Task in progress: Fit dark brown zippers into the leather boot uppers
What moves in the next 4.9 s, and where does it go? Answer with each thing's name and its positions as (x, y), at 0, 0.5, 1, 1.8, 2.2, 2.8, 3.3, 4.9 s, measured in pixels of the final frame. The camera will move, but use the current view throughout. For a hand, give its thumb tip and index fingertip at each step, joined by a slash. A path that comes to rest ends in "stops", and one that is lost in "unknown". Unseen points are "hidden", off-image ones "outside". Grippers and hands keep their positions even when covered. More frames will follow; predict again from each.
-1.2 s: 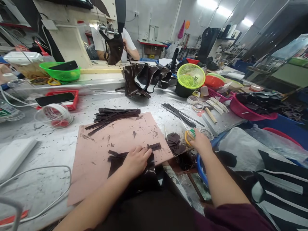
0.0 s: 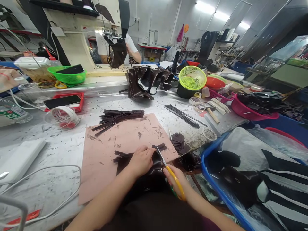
dark brown leather boot upper with zipper: (143, 173) (143, 172) (145, 173) (143, 167) (145, 168) (151, 182) (149, 183) (120, 134)
scissors with yellow and green handles: (171, 174) (173, 172) (177, 171) (199, 158) (192, 136) stops
left hand: (149, 158)/(155, 151) (149, 158)/(156, 151) (149, 158)/(156, 152) (152, 154)/(150, 146) (153, 156)/(153, 151) (152, 158)/(154, 159) (153, 160)/(154, 160) (108, 169)/(113, 170)
right hand: (162, 168)/(164, 175) (163, 165)/(161, 168) (167, 161)/(168, 168) (198, 156)/(200, 149) (172, 140)/(169, 137) (158, 154)/(154, 156) (160, 151)/(160, 153) (147, 148)/(147, 147)

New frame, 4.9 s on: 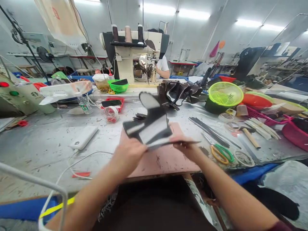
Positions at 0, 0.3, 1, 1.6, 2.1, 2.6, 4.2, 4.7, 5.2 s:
dark brown leather boot upper with zipper: (154, 128) (158, 146) (158, 144) (161, 151) (160, 157) (160, 157) (160, 156) (162, 154) (162, 153)
left hand: (144, 150)/(146, 153) (149, 164)/(148, 166) (145, 155)/(137, 154) (143, 175)/(144, 172) (142, 178)/(145, 173) (142, 178)/(144, 173) (156, 186)/(156, 167) (157, 182)/(159, 166) (164, 179)/(164, 162)

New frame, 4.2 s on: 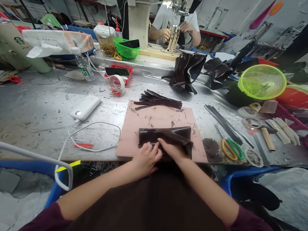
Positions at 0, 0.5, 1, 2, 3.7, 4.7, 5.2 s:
thin white marking pen: hidden hidden hidden hidden hidden (190, 141) (178, 143)
left hand: (157, 167)/(160, 150) (158, 164)/(163, 149) (166, 162)/(169, 147) (173, 162)/(177, 143) unknown
right hand: (160, 138)/(160, 137) (168, 138)/(171, 133) (175, 142)/(175, 134) (180, 134)/(179, 130) (193, 123)/(191, 129) (194, 138)/(189, 139) (174, 143)/(172, 146)

